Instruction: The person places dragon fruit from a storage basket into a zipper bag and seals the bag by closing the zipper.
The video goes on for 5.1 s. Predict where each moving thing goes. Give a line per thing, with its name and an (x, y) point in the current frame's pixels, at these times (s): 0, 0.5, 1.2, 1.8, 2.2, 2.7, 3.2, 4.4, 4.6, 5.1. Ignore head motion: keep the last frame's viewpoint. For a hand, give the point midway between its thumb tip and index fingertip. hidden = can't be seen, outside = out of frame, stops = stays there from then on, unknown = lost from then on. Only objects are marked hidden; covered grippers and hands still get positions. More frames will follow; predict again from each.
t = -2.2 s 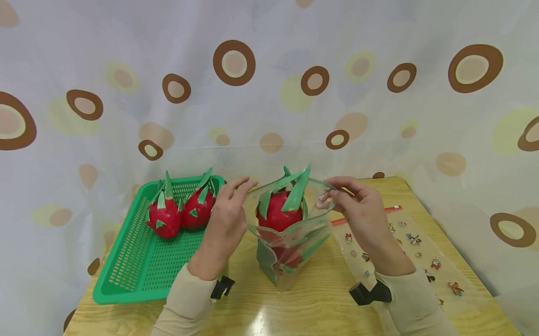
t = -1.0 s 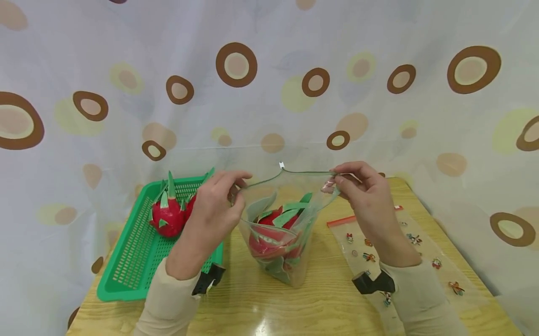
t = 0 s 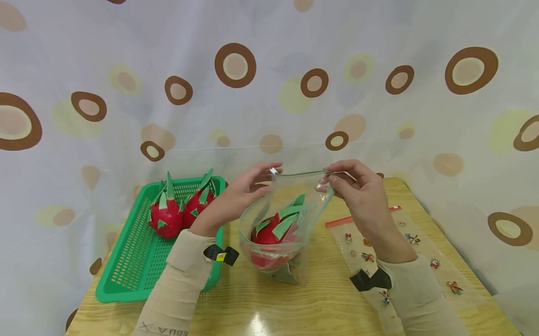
clear green-zipper dinosaur bag with dragon fruit: (282, 226) (290, 224) (291, 222) (297, 217) (296, 217) (300, 221) (296, 221) (296, 227) (299, 225) (293, 225)
left hand: (283, 178) (284, 176) (281, 171) (273, 169) (253, 170) (251, 183) (251, 185) (264, 187) (265, 187) (269, 191)
right hand: (332, 175) (336, 173) (323, 238) (346, 222) (365, 199) (367, 184) (359, 181) (307, 216) (277, 238) (283, 211)

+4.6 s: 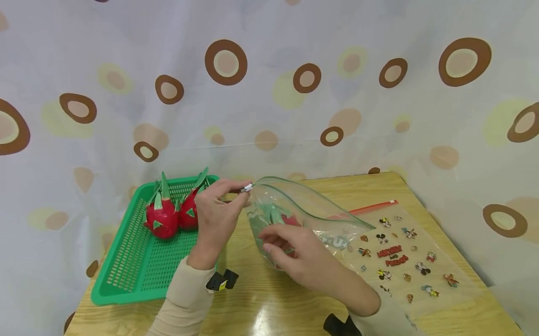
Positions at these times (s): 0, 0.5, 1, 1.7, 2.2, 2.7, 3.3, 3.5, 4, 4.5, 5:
clear green-zipper dinosaur bag with dragon fruit: (292, 223) (286, 223) (284, 227) (299, 230) (300, 231) (302, 231) (298, 229) stops
left hand: (258, 186) (261, 190) (266, 191) (277, 200) (279, 201) (279, 201) (273, 202) (270, 203) (258, 202) (249, 201) (247, 203)
right hand: (269, 236) (276, 210) (275, 216) (277, 212) (279, 212) (281, 210) (294, 204) (297, 203) (310, 200) (326, 195) (347, 190)

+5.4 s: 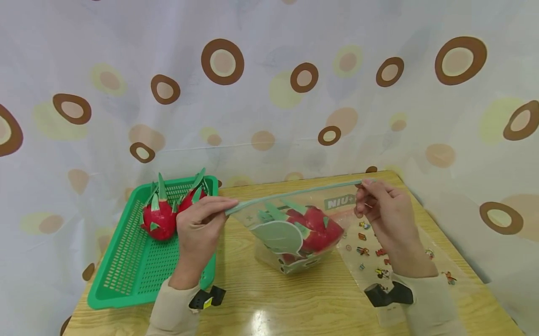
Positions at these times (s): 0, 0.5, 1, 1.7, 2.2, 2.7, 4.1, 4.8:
clear green-zipper dinosaur bag with dragon fruit: (297, 226) (297, 226) (298, 225) (291, 219) (290, 220) (285, 222) (279, 233) (278, 227)
left hand: (241, 203) (241, 204) (250, 205) (245, 196) (273, 220) (271, 224) (264, 223) (276, 218)
right hand: (365, 183) (369, 181) (368, 180) (322, 214) (319, 220) (313, 226) (304, 217) (303, 228)

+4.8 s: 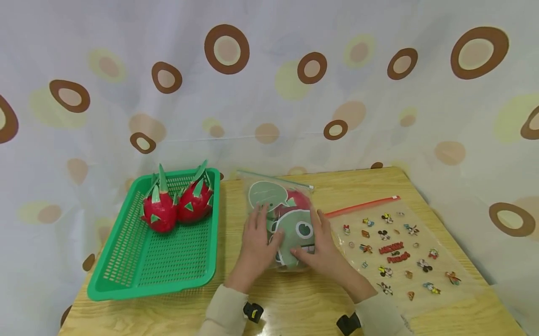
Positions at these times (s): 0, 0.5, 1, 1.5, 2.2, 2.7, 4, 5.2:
clear green-zipper dinosaur bag with dragon fruit: (280, 223) (275, 219) (269, 212) (266, 208) (271, 213) (266, 214) stops
red-zipper Mickey and Friends bag: (396, 253) (396, 253) (396, 253) (396, 253) (396, 253) (396, 253) (387, 265) (368, 230)
left hand: (279, 214) (290, 221) (284, 209) (279, 204) (290, 198) (332, 220) (345, 251) (328, 224)
right hand: (306, 225) (289, 238) (286, 223) (281, 217) (317, 215) (383, 216) (421, 238) unknown

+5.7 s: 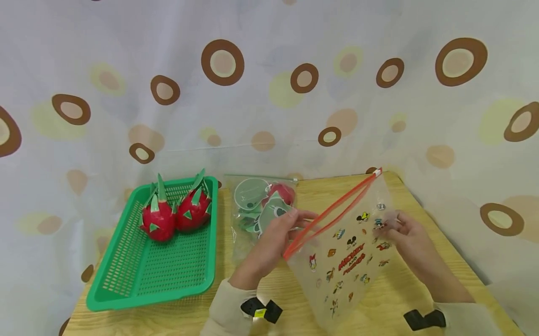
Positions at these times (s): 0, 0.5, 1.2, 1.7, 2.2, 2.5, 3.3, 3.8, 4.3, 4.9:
red-zipper Mickey and Friends bag: (347, 254) (337, 265) (336, 260) (343, 269) (339, 252) (336, 239) (325, 236) stops
left hand: (315, 212) (320, 224) (319, 221) (331, 225) (310, 219) (297, 215) (291, 217) (252, 202) (212, 192) (206, 198)
right hand: (379, 225) (359, 221) (339, 218) (329, 229) (351, 220) (366, 209) (347, 208) stops

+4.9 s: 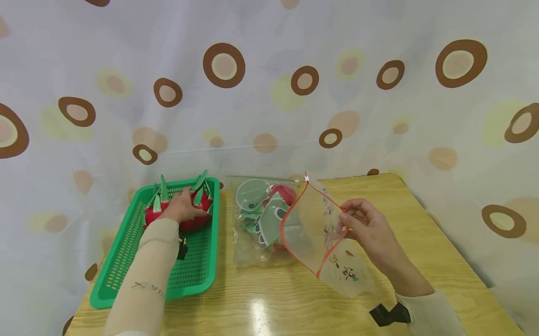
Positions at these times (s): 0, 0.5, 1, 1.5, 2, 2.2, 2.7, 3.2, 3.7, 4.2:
red dragon fruit with green leaves: (197, 211) (198, 213) (197, 215) (196, 217) (194, 219) (195, 219) (193, 219) (190, 213) (190, 199) (212, 188)
left hand: (207, 198) (205, 210) (207, 209) (207, 212) (208, 215) (207, 213) (206, 211) (202, 206) (200, 190) (219, 181)

